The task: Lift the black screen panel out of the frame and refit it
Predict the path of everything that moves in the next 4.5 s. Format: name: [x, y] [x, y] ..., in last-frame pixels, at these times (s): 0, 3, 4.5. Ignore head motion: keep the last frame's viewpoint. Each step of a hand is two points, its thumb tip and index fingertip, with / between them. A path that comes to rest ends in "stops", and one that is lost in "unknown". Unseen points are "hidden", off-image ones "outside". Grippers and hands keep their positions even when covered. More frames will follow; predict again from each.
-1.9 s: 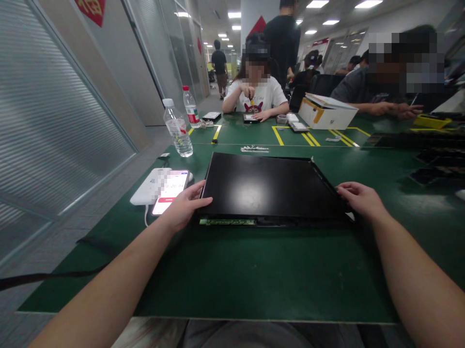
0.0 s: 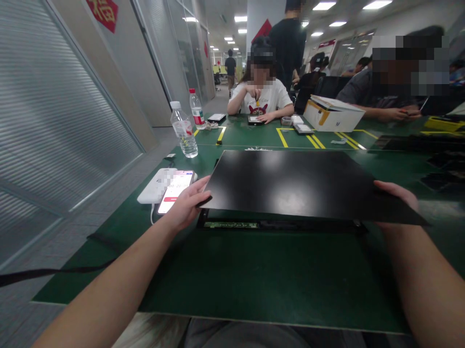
black screen panel: [298, 184] hidden [379, 179]
left hand: [216, 192]/[222, 176] [230, 218]/[232, 205] [230, 218]/[233, 206]

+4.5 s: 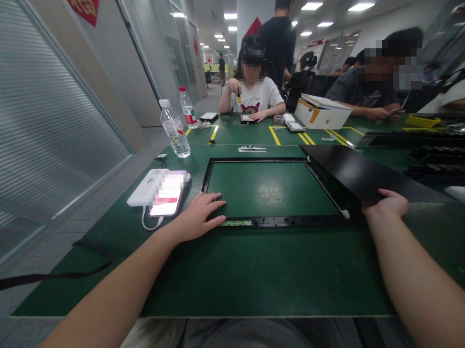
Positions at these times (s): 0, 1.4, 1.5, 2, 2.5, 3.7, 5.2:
black screen panel: [365, 174] [280, 179] [273, 178] [250, 174] [255, 176] [266, 184] [265, 184]
left hand: [225, 217]/[228, 205] [193, 185]/[200, 172] [190, 184]/[197, 170] [185, 181]/[187, 166] [193, 184]/[193, 170] [209, 192]/[206, 180] [213, 195]/[207, 182]
right hand: [376, 189]/[386, 190] [341, 186]/[333, 177] [339, 185]/[329, 177] [342, 174]/[331, 174] [343, 174]/[334, 175] [342, 178]/[339, 179] [324, 187]/[324, 185]

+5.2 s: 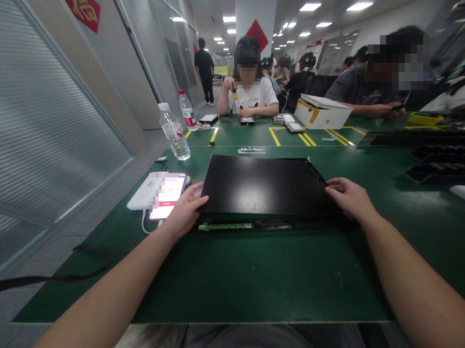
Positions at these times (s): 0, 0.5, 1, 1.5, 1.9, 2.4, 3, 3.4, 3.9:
left hand: [212, 198]/[206, 185] [211, 199]/[207, 185] [212, 199]/[206, 186] [212, 200]/[208, 183] [211, 195]/[208, 182] [211, 196]/[210, 180] [210, 200]/[208, 187] [210, 204]/[208, 193] [211, 207]/[209, 196]
right hand: [325, 188]/[325, 186] [328, 188]/[325, 187] [329, 189]/[326, 189] [330, 192]/[326, 189] [327, 195]/[322, 193] [330, 196]/[323, 192] stops

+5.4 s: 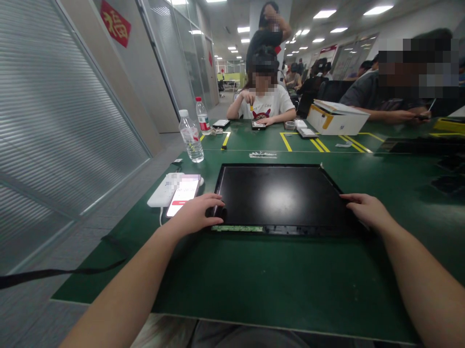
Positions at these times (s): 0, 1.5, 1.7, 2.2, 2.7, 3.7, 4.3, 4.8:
left hand: [222, 220]/[224, 207] [218, 207]/[224, 199] [212, 205]/[222, 192] [211, 205]/[220, 193] stops

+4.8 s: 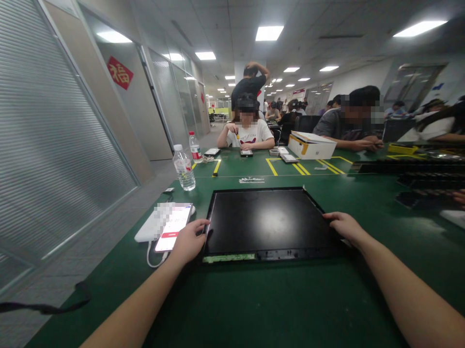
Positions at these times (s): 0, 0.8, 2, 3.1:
left hand: [203, 235]/[211, 224] [203, 235]/[214, 223] [214, 231]/[206, 212] [220, 229]/[217, 209]

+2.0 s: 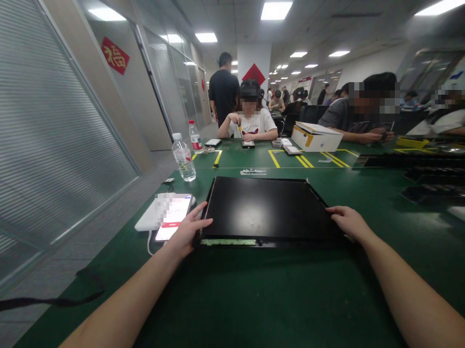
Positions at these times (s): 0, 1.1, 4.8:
left hand: [214, 222]/[206, 203] [219, 220]/[217, 201] [230, 244]/[231, 228]

